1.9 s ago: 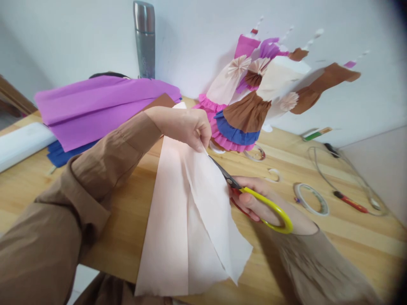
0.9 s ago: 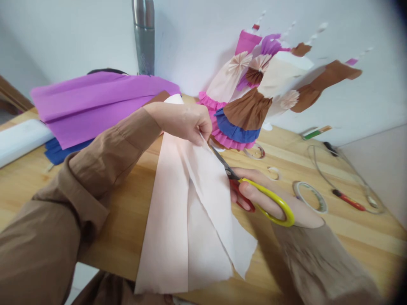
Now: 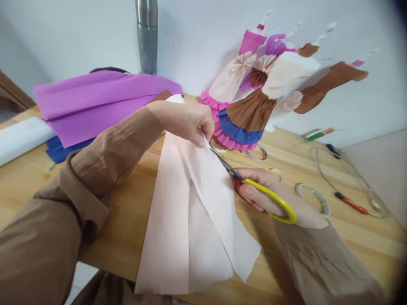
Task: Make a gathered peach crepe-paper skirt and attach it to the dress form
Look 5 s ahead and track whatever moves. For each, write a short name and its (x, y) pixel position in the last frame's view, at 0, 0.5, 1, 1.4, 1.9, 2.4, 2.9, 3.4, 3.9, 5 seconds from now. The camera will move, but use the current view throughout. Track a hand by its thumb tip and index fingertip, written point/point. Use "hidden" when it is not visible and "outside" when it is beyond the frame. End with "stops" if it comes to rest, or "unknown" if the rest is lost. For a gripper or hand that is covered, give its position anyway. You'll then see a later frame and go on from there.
yellow and red handled scissors: (245, 182) (249, 182) (245, 179) (243, 177) stops
wide peach crepe-paper strip: (223, 215) (226, 208) (228, 210) (229, 210) (230, 212) (231, 211) (231, 213) (233, 216) (234, 217) (237, 221)
left hand: (200, 143)/(203, 148) (200, 138)/(200, 141) (202, 140)/(203, 144) (202, 140)/(202, 144) (201, 140)/(203, 146) (199, 134)/(200, 140) (200, 133)/(196, 140) (201, 135)/(197, 141) (198, 134)/(198, 141) (194, 132)/(192, 137)
right hand: (238, 186)/(248, 195) (245, 188)/(241, 194) (243, 183)/(238, 191) (239, 180)/(234, 187) (234, 181)/(243, 189) (235, 177)/(243, 188) (235, 182)/(237, 188) (237, 176)/(232, 182) (233, 177)/(239, 184) (233, 178)/(242, 185)

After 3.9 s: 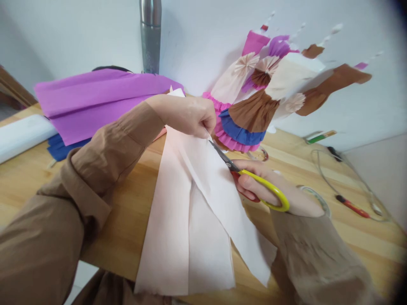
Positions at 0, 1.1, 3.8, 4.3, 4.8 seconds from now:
wide peach crepe-paper strip: (235, 218) (239, 222) (238, 227) (238, 229) (236, 230)
left hand: (200, 133)/(200, 141) (196, 131)/(195, 137) (205, 138)/(207, 146) stops

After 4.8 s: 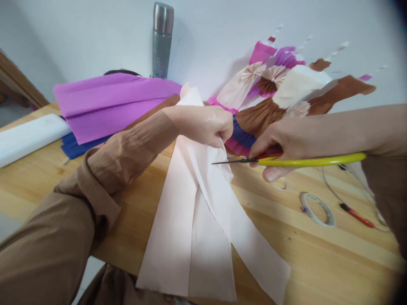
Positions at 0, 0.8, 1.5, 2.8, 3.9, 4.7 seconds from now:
yellow and red handled scissors: hidden (260, 165) (250, 166) (239, 169) (236, 170) (227, 173)
wide peach crepe-paper strip: (245, 233) (247, 236) (245, 236) (241, 236) (238, 240) (237, 241)

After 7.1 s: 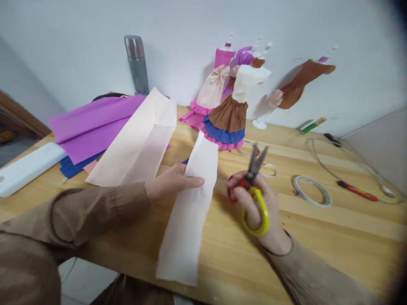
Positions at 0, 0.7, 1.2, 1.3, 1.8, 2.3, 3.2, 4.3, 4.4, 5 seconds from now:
yellow and red handled scissors: (251, 186) (253, 180) (241, 187) (239, 186) (239, 187) (245, 187) hidden (251, 226) (252, 226) (254, 227)
wide peach crepe-paper strip: (191, 206) (206, 156) (182, 174) (177, 163) (180, 168) (183, 169) (183, 167) (190, 173) stops
left hand: (212, 184)/(208, 188) (196, 147)/(197, 155) (145, 126)/(150, 120) (145, 114)/(149, 96) (182, 193)/(183, 210) (219, 182)/(218, 184) (211, 187)/(207, 184) (209, 188)/(215, 183) (209, 188)/(214, 182) (213, 192)/(215, 183)
right hand: (232, 185)/(236, 178) (229, 178)/(237, 172) (220, 192)/(224, 183) (219, 193)/(222, 183) (222, 187)/(223, 182) (227, 186)/(226, 180) unknown

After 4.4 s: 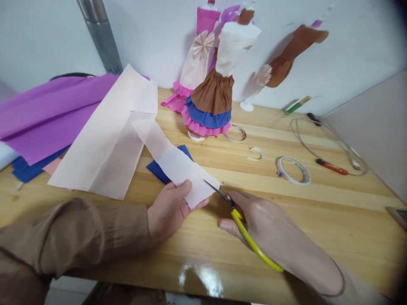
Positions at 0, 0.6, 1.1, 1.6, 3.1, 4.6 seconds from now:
yellow and red handled scissors: (236, 213) (238, 214) (245, 213) (241, 215) (246, 221) (244, 223)
wide peach crepe-paper strip: (175, 163) (176, 164) (178, 168) (177, 169) (178, 177) (180, 184)
thin peach paper offcut: hidden hidden (221, 187) (222, 190) (223, 190) (215, 194)
left hand: (193, 179)/(198, 172) (196, 182)/(199, 173) (202, 190)/(206, 180) (206, 191)/(209, 185) (196, 190)/(206, 186) (196, 194)/(205, 191)
right hand: (218, 218)/(222, 201) (219, 215)/(222, 208) (227, 218)/(243, 227) (223, 218)/(221, 217) (228, 220)/(233, 230) (226, 230)/(248, 239)

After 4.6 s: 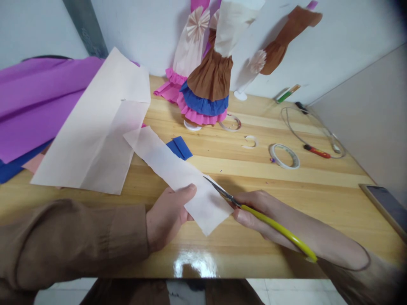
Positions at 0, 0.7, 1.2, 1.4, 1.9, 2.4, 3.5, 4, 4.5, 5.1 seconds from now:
yellow and red handled scissors: (245, 208) (249, 212) (249, 214) (246, 218) (238, 215) (243, 215) (235, 209) (249, 213) (240, 211) (250, 185)
wide peach crepe-paper strip: (179, 175) (180, 179) (182, 181) (181, 180) (182, 181) (185, 184) (189, 188) (189, 185) stops
thin peach paper offcut: (215, 182) (216, 183) (222, 177) (222, 177) (222, 188) (224, 188) (223, 187) (232, 192) (230, 185) (228, 177)
right hand: (228, 216)/(249, 223) (237, 215)/(250, 227) (231, 220)/(248, 228) (225, 226)/(244, 227) (215, 218)/(224, 209) (226, 219)/(231, 220) (215, 211)/(230, 216) (231, 218)/(236, 222) (218, 215)/(234, 216) (231, 185)/(248, 198)

